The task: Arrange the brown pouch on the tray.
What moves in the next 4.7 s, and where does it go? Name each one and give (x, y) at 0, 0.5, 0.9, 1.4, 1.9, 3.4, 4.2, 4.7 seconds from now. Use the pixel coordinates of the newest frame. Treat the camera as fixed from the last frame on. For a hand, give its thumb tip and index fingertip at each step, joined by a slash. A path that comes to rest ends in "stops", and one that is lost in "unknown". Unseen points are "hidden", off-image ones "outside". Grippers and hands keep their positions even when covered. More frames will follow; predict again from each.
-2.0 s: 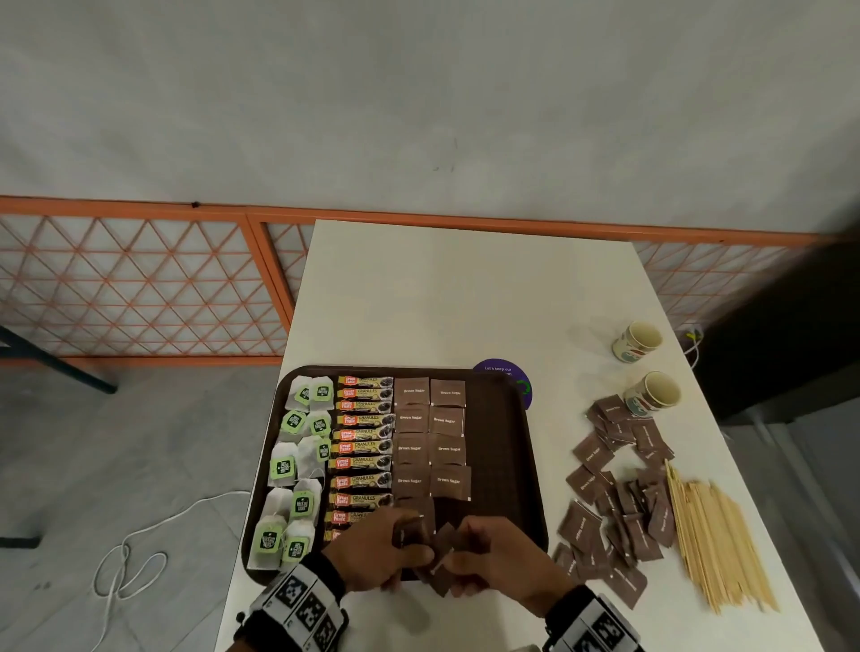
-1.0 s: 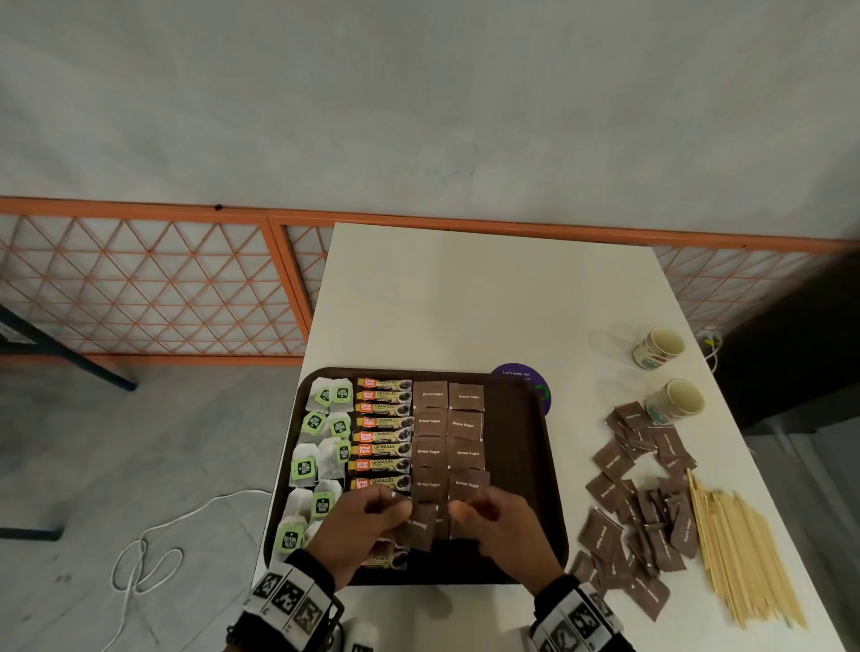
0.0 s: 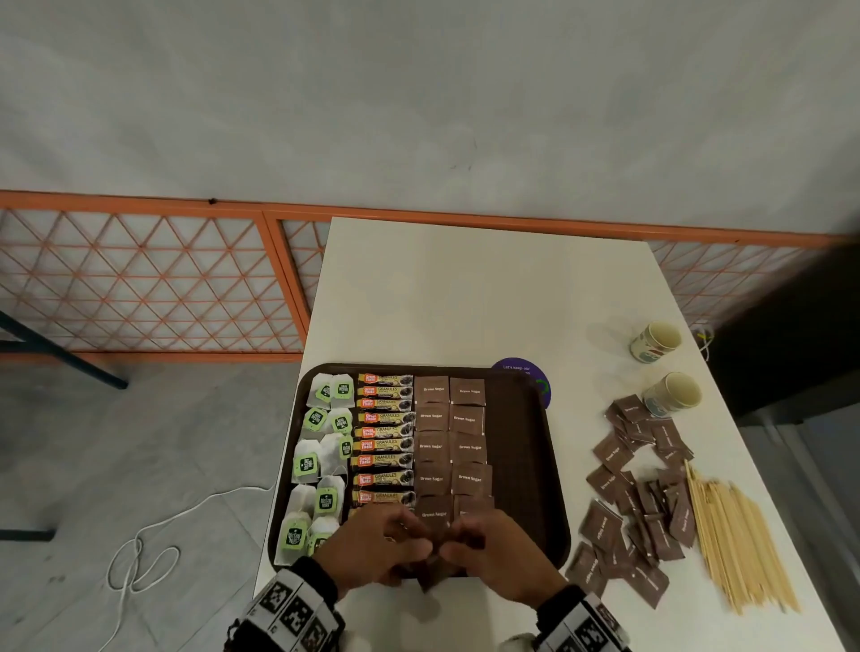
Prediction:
brown sugar packet: (434, 563) (431, 568) (449, 549) (435, 550) (451, 551) hidden hidden hidden
brown sugar packet: (601, 523) (601, 523) (601, 523) (601, 523) (608, 517) (485, 510) (476, 549) (489, 546)
left hand: (430, 545)/(427, 535) (413, 566)/(407, 557) (388, 553)/(382, 548) (387, 550)/(382, 550) (455, 555)/(456, 558) (484, 514)/(495, 514) (452, 554)/(456, 559) (477, 566)/(481, 565)
right hand: (443, 551)/(441, 556) (437, 573)/(443, 580) (458, 549)/(465, 561) (442, 550)/(465, 560) (580, 530)/(579, 537) (502, 527)/(507, 522) (485, 538)/(504, 547) (583, 587)/(583, 530)

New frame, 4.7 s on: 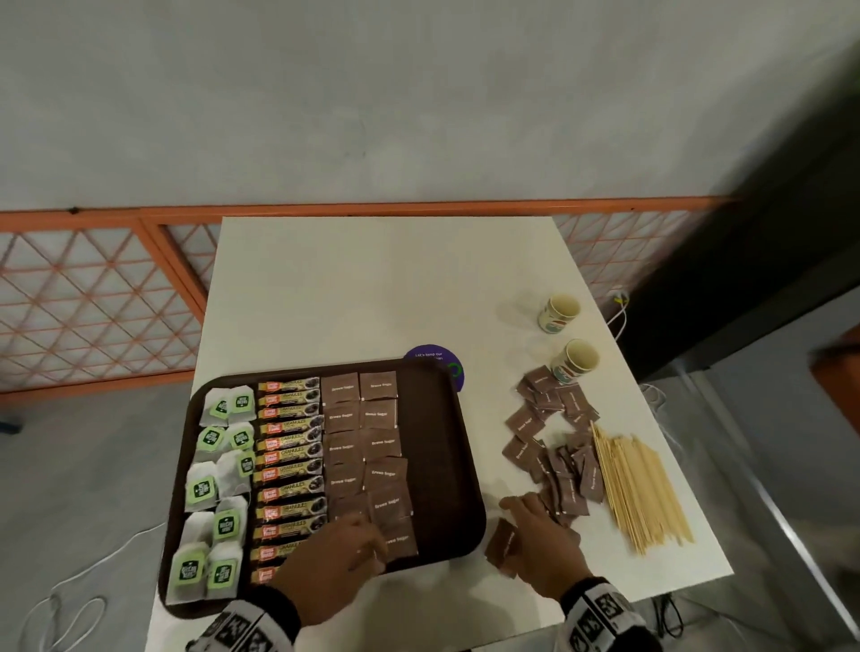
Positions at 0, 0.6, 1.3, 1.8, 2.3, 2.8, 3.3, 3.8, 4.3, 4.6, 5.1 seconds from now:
brown sugar packet: (503, 544) (520, 540) (460, 519) (456, 514) (467, 483) hidden hidden hidden hidden hidden hidden
stack of brown sugar packets: (564, 477) (564, 477) (564, 477) (568, 451) (580, 442) (488, 458) (498, 476) (412, 489) (340, 499) (319, 473) (248, 501)
brown sugar packet: hidden hidden hidden hidden hidden hidden hidden (450, 452) (376, 454) (347, 424) (336, 378)
left hand: (385, 563)/(388, 561) (404, 526)/(405, 527) (455, 519)/(444, 516) (447, 509)/(435, 497) (454, 478)/(459, 464) (489, 447)/(506, 420) (515, 428)/(537, 461) (435, 430)/(458, 454) (366, 451)/(370, 452) (338, 428)/(337, 432) (249, 485)/(270, 456)
right hand: (499, 560)/(498, 505) (516, 540)/(526, 542) (541, 485)/(577, 441) (565, 471)/(569, 438) (580, 458)/(574, 442) (494, 461)/(479, 430) (493, 483)/(483, 445) (449, 443)/(446, 446) (398, 436)/(391, 438) (357, 422)/(368, 425) (348, 378)/(356, 377)

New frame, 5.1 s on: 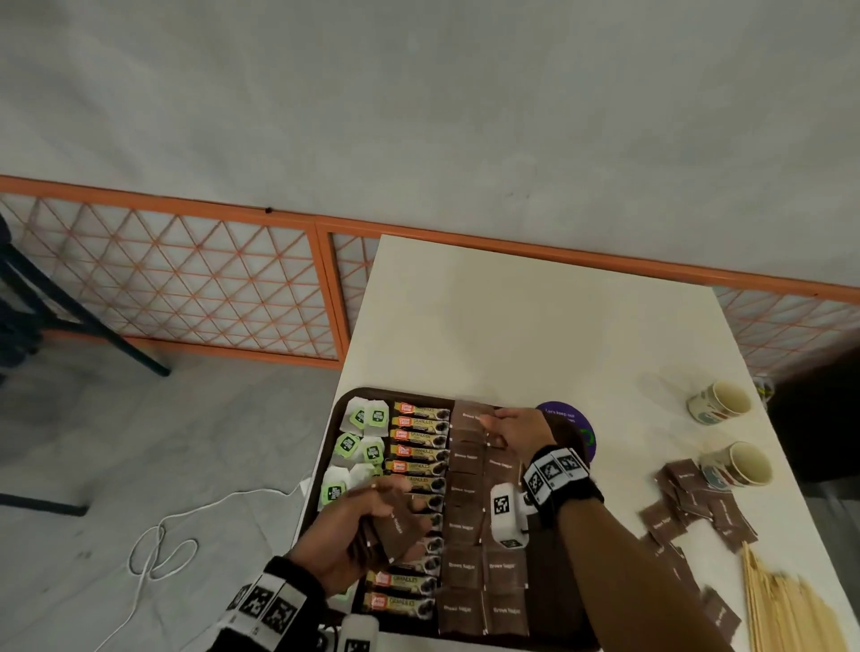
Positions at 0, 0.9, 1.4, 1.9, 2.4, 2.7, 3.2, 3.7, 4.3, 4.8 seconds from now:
stack of brown sugar packets: (391, 530) (453, 525) (464, 485) (432, 478) (438, 504) (411, 532) (418, 515) (448, 516) (425, 509) (424, 534)
brown sugar packet: hidden (493, 479) (509, 511) (507, 436) stops
brown sugar packet: hidden hidden hidden hidden (464, 491) (471, 454) stops
brown sugar packet: hidden hidden hidden hidden hidden hidden hidden (481, 522) (502, 463) (502, 464)
left hand: (397, 515)/(418, 491) (490, 498)/(482, 488) (488, 506)/(483, 490) (422, 446)/(457, 444) (472, 509)/(473, 494) (428, 504)/(432, 499) (420, 489)/(438, 482) (478, 538)/(470, 523) (420, 489)/(446, 478) (450, 536)/(452, 527)
right hand: (482, 420)/(489, 421) (490, 502)/(482, 498) (508, 495)/(505, 492) (517, 427)/(523, 433) (473, 496)/(481, 514) (477, 460)/(484, 473) (452, 462)/(461, 479) (494, 532)/(490, 533) (509, 454)/(519, 464) (464, 533)/(462, 533)

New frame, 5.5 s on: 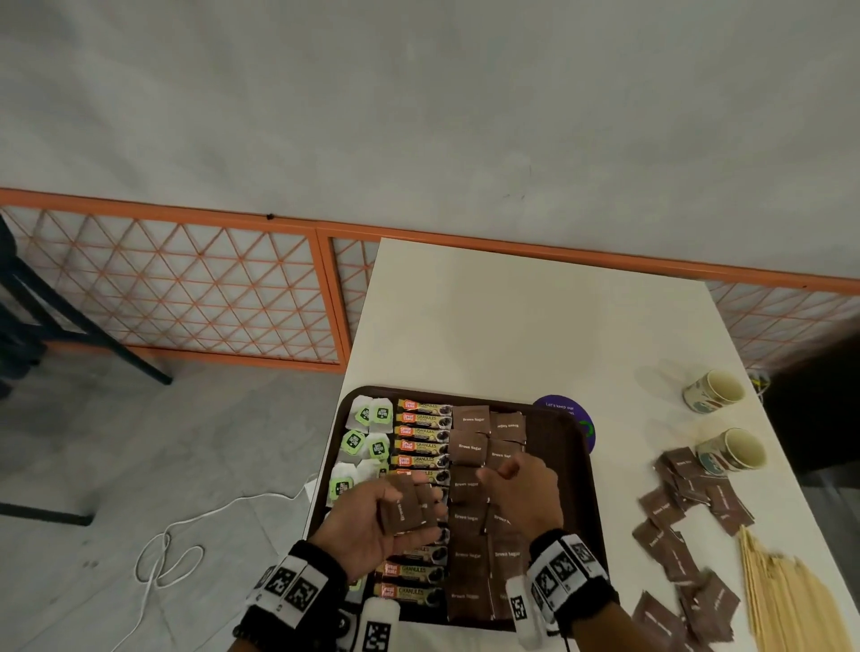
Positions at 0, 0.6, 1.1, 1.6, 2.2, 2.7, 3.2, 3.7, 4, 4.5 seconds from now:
brown sugar packet: hidden (429, 530) (433, 524) (467, 553) (470, 520) stops
bunch of brown sugar packets: hidden hidden hidden (714, 608) (714, 608) (714, 608) (718, 607) (736, 584) (718, 614) (697, 610)
left hand: (402, 496)/(428, 483) (449, 525)/(446, 519) (423, 524)/(453, 498) (466, 575)/(466, 547) (432, 512)/(428, 511) (488, 519)/(475, 536) (679, 613)/(683, 595) (666, 624)/(660, 570) (678, 622)/(660, 591) (673, 548)/(661, 530)
right hand: (479, 470)/(497, 480) (510, 504)/(511, 512) (514, 481)/(531, 493) (476, 557)/(480, 550) (481, 534)/(491, 536) (588, 574)/(615, 595) (719, 594)/(716, 580) (725, 579)/(730, 578) (712, 641)/(708, 591) (688, 618)/(691, 604)

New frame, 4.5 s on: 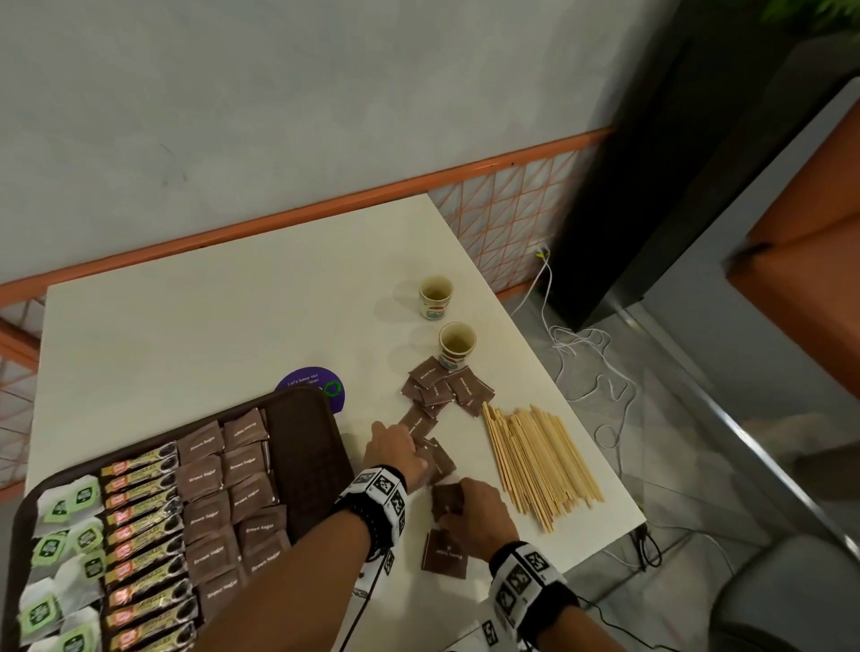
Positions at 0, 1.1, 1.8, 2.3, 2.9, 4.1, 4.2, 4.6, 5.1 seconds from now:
bunch of brown sugar packets: (449, 501) (453, 479) (433, 464) (188, 623) outside outside outside outside outside
brown sugar packet: hidden hidden hidden hidden (186, 620) (257, 531) (244, 535) (228, 543) (228, 543)
brown sugar packet: hidden hidden hidden hidden hidden hidden hidden outside (191, 647)
left hand: (421, 459)/(412, 447) (410, 472)/(412, 448) (311, 522)/(328, 517) (167, 554)/(248, 568) (168, 636)/(203, 615) (149, 646)/(164, 623) (145, 642)/(156, 618) (144, 632)/(155, 624) outside/(170, 651)
right hand: (447, 512)/(452, 496) (450, 483)/(445, 470) (428, 478)/(440, 448) (192, 634)/(196, 592) outside/(186, 630) (265, 524)/(287, 497) (253, 524)/(278, 499) (188, 642)/(200, 640) (203, 636)/(207, 643)

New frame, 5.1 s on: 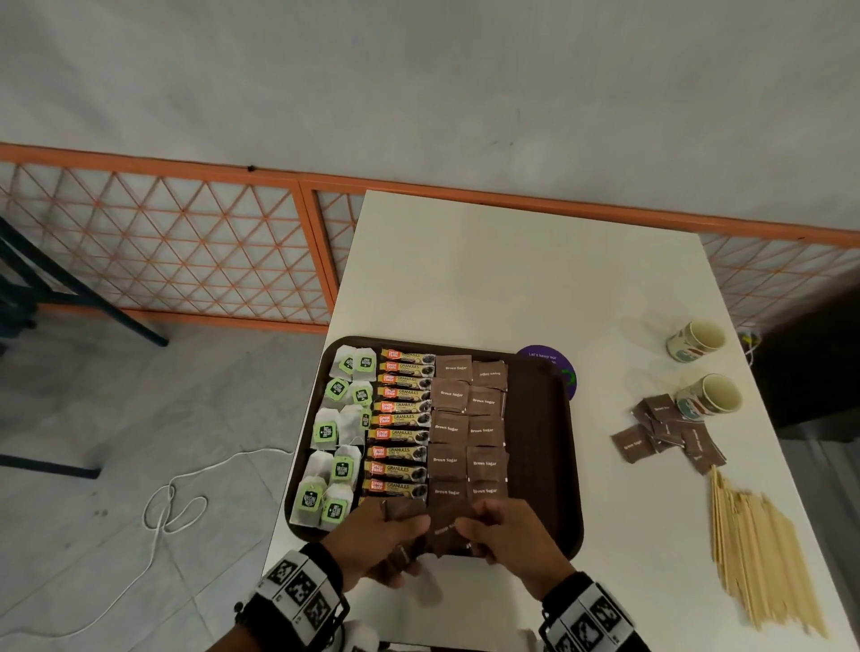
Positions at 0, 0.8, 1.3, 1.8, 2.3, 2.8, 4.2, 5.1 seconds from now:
bunch of brown sugar packets: (402, 528) (399, 514) (432, 564) (443, 546) (412, 515) (418, 531) (412, 506) (405, 509)
brown sugar packet: (450, 527) (450, 507) (449, 495) stops
brown sugar packet: hidden (429, 489) (477, 538) (483, 512) (487, 499) hidden hidden (488, 497)
brown sugar packet: hidden hidden hidden hidden hidden hidden (437, 524) (486, 535)
left hand: (430, 519)/(436, 520) (420, 491)/(431, 492) (476, 555)/(478, 553) (481, 528)/(479, 534) (412, 492)/(448, 486) (442, 536)/(448, 507) (436, 500)/(442, 499) (425, 489)/(431, 494)
right hand: (459, 524)/(462, 531) (434, 484)/(439, 487) (483, 521)/(483, 528) (481, 527)/(483, 528) (493, 496)/(503, 495) (445, 549)/(442, 522) (453, 496)/(455, 507) (494, 528)/(516, 535)

